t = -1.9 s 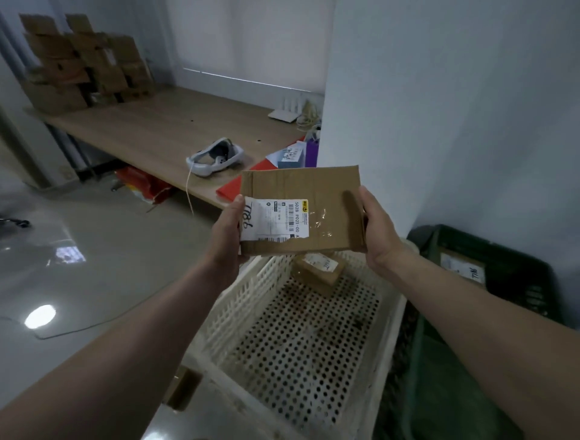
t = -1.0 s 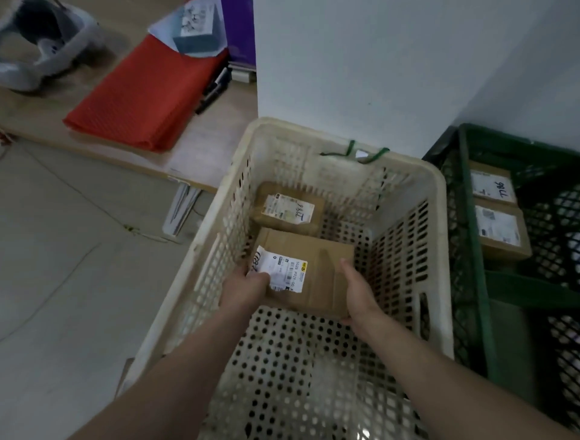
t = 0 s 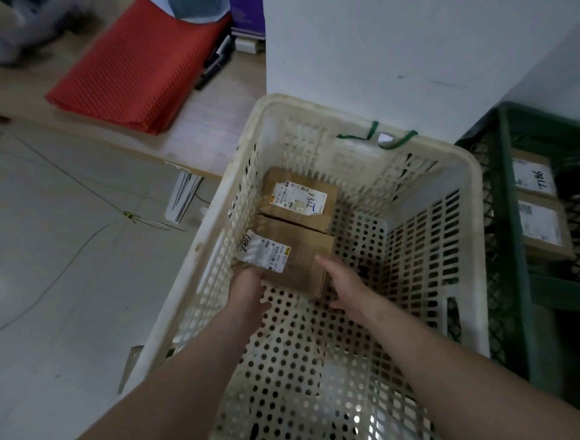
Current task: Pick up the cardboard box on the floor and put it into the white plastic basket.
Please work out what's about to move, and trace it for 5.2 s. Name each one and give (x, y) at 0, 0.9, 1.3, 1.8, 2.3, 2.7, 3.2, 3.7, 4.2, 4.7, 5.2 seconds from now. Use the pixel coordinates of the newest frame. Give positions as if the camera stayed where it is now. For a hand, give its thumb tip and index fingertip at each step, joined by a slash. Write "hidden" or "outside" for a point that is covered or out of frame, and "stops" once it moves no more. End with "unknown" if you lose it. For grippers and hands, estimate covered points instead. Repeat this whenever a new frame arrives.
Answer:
cardboard box with white label and round tape marks: hidden outside outside outside outside outside outside outside hidden hidden (411, 319)
left hand: (266, 273)/(265, 263) outside unknown
right hand: (316, 250)/(321, 250) outside/(80, 381) unknown

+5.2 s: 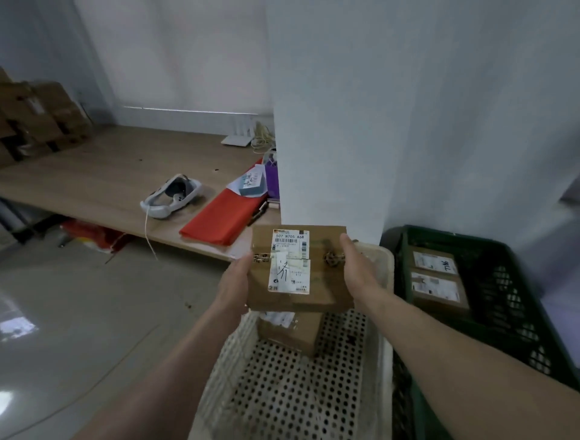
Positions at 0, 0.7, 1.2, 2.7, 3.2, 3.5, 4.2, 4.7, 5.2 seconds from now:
cardboard box with white label and round tape marks: (299, 269) (289, 352) (278, 370) (274, 376) stops
left hand: (253, 253)/(267, 264) (255, 328)/(262, 335) (265, 353)/(254, 347) outside outside outside outside outside outside
right hand: (342, 228)/(326, 249) (312, 318)/(313, 344) (294, 340)/(297, 350) outside outside outside outside outside outside

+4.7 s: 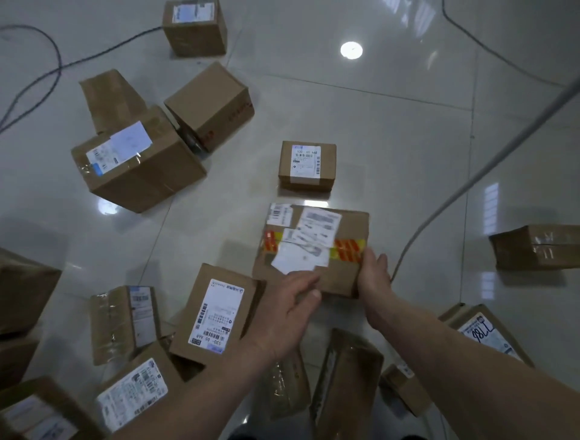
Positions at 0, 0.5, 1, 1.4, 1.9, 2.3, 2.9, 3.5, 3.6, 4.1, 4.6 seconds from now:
cardboard box with red and yellow tape: (313, 248) (330, 253) (423, 181) hidden hidden hidden hidden hidden hidden hidden hidden
left hand: (318, 288)/(321, 270) (295, 239)/(299, 254) (325, 149)/(324, 170) unknown
right hand: (366, 239)/(372, 253) (379, 236)/(359, 246) outside/(495, 169) unknown

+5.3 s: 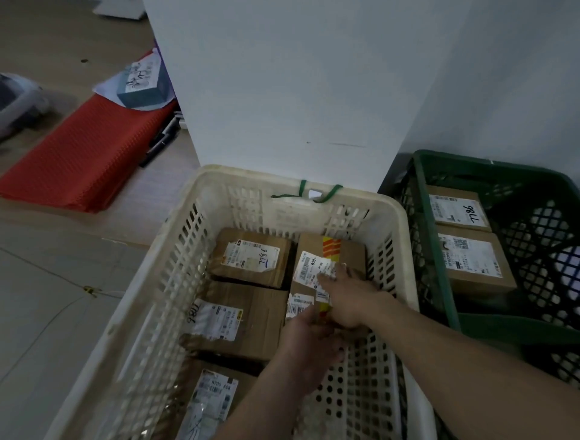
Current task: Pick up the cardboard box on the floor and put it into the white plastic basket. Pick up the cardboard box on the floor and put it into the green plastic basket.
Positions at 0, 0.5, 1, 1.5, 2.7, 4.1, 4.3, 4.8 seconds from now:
cardboard box with red and yellow tape: (325, 277) (326, 293) (321, 286) stops
left hand: (316, 311)/(337, 319) (254, 311)/(256, 319) outside/(95, 355) unknown
right hand: (330, 309)/(319, 269) (298, 266)/(310, 243) (264, 256)/(271, 232) unknown

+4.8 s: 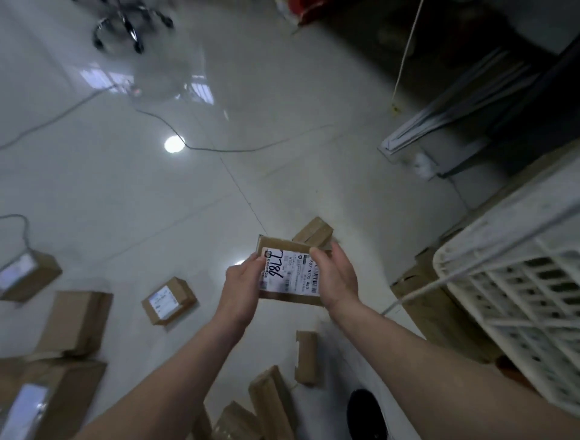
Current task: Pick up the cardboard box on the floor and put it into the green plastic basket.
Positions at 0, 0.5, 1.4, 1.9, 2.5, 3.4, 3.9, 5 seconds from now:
small cardboard box marked 7786: (290, 270) hidden hidden hidden hidden hidden outside outside

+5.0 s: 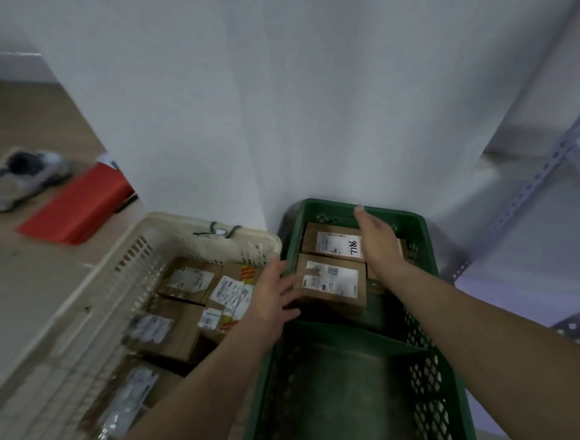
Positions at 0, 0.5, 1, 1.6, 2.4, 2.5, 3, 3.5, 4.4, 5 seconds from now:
left hand: (280, 254)/(298, 263) outside outside unknown
right hand: (357, 208)/(346, 222) (171, 285)/(188, 277) outside outside outside outside outside outside outside outside

